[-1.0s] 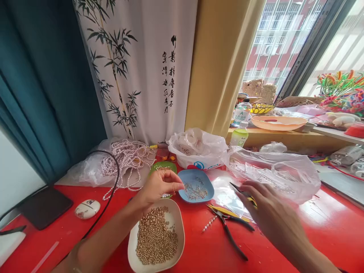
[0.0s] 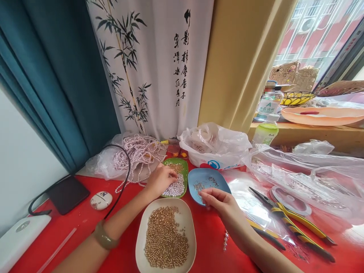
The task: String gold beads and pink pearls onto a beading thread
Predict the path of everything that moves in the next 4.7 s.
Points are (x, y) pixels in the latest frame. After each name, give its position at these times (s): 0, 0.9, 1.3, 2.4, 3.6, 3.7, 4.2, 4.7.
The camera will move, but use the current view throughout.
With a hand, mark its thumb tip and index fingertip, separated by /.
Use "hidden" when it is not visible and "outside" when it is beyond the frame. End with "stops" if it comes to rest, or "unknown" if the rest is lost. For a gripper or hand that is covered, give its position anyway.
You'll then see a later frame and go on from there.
beading thread with strung beads: (226, 240) (229, 247) (230, 248) (230, 247) (230, 252) (231, 252) (231, 250) (230, 247)
left hand: (177, 179)/(179, 179) (201, 192)/(198, 189) (203, 195)/(199, 191) (204, 198)/(200, 193) (203, 198)/(201, 194) (203, 197)/(201, 194) (203, 197)/(201, 194) (203, 193)/(201, 194)
right hand: (201, 192)/(201, 200) (209, 207)/(210, 216) (210, 207)/(211, 216) (209, 206)/(210, 214) (204, 200)/(200, 209) (203, 199)/(199, 205) (203, 197)/(203, 204) (202, 198)/(202, 196)

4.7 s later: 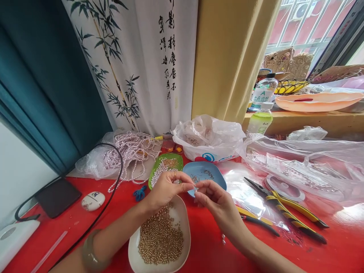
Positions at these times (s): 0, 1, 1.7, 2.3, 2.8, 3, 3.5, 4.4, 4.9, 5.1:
beading thread with strung beads: (224, 238) (219, 234) (221, 227) (216, 227) (216, 228) (216, 231) (218, 237) (220, 238) (220, 228) (220, 225)
left hand: (196, 187)/(194, 187) (190, 178)/(188, 180) (188, 176)/(186, 178) (193, 182)/(191, 185) (173, 161)/(174, 165) (166, 163)/(168, 162) (168, 202)/(172, 206) (169, 206)/(170, 214) (177, 200)/(176, 198) (179, 201)/(178, 199)
right hand: (194, 191)/(195, 189) (192, 215)/(190, 223) (208, 252)/(198, 247) (192, 188)/(191, 185) (191, 187)/(196, 194) (191, 188)/(195, 194) (191, 194)/(194, 202) (193, 194)/(196, 202) (186, 212)/(189, 220) (184, 214)/(187, 222)

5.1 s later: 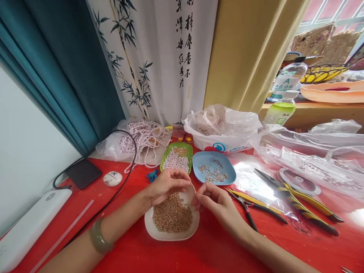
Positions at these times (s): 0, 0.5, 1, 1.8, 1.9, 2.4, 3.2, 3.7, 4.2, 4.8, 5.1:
beading thread with strung beads: (231, 207) (231, 200) (232, 201) (232, 200) (232, 200) (231, 200) (236, 203) (239, 205) (240, 204) (238, 203) (237, 203)
left hand: (191, 184)/(189, 182) (192, 184)/(191, 182) (194, 187)/(192, 185) (193, 186)/(192, 181) (188, 183)/(188, 181) (173, 187)/(180, 191) (169, 164)/(172, 167) (174, 169)/(176, 172) (191, 176)/(189, 175) (195, 185)/(194, 181) (196, 186)/(194, 182)
right hand: (196, 194)/(199, 202) (194, 193)/(198, 201) (194, 193)/(197, 201) (194, 189)/(196, 198) (195, 187)/(196, 196) (197, 185)/(196, 189) (201, 182)/(201, 186) (202, 183)/(203, 188) (202, 184)/(203, 191) (201, 192)/(204, 198) (200, 193)/(204, 198)

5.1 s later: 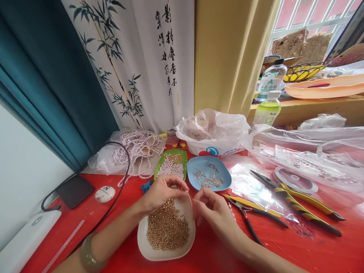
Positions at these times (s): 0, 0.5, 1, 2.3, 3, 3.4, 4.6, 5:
beading thread with strung beads: (231, 209) (231, 209) (231, 210) (231, 210) hidden hidden (230, 237) (231, 238)
left hand: (189, 195)/(187, 191) (189, 196)/(187, 191) (189, 195)/(189, 193) (190, 194)/(190, 195) (182, 211)/(187, 211) (182, 213)/(188, 218) (181, 215)/(186, 219) (182, 210)/(187, 213)
right hand: (193, 202)/(197, 207) (194, 204)/(197, 208) (193, 204)/(197, 208) (190, 196)/(192, 205) (192, 196)/(194, 207) (192, 194)/(194, 203) (197, 187)/(197, 194) (196, 188)/(198, 196)

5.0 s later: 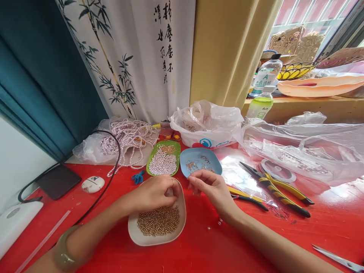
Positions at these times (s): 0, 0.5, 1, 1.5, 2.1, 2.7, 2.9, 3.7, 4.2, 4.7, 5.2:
left hand: (174, 198)/(179, 201) (182, 189)/(180, 186) (182, 188)/(179, 185) (182, 187)/(178, 184) (182, 188)/(178, 185) (157, 166)/(160, 168) (161, 168)/(165, 169) (181, 179)/(181, 177) (181, 181)/(180, 178) (180, 183)/(180, 180) (182, 183)/(181, 183)
right hand: (189, 176)/(190, 185) (185, 197)/(188, 206) (187, 201)/(189, 208) (186, 200)/(188, 207) (185, 199)/(188, 206) (180, 193)/(182, 202) (179, 194)/(182, 202) (182, 191)/(190, 203) (183, 191)/(190, 203) (182, 192)/(188, 203) (180, 190)/(186, 202)

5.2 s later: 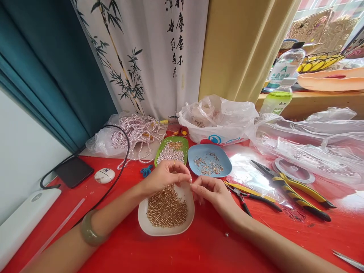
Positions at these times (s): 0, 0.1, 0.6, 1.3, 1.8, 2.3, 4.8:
beading thread with strung beads: hidden hidden (226, 236) (225, 234) (226, 234) (229, 237) (235, 207)
left hand: (192, 179)/(190, 179) (192, 178)/(190, 180) (190, 180)/(190, 182) (179, 195)/(183, 198) (179, 194)/(182, 197) (189, 180)/(187, 178) unknown
right hand: (190, 185)/(196, 197) (190, 186)/(194, 196) (192, 189)/(193, 196) (193, 187)/(193, 194) (193, 186)/(194, 194) (195, 193)/(196, 198) (214, 224)/(216, 238)

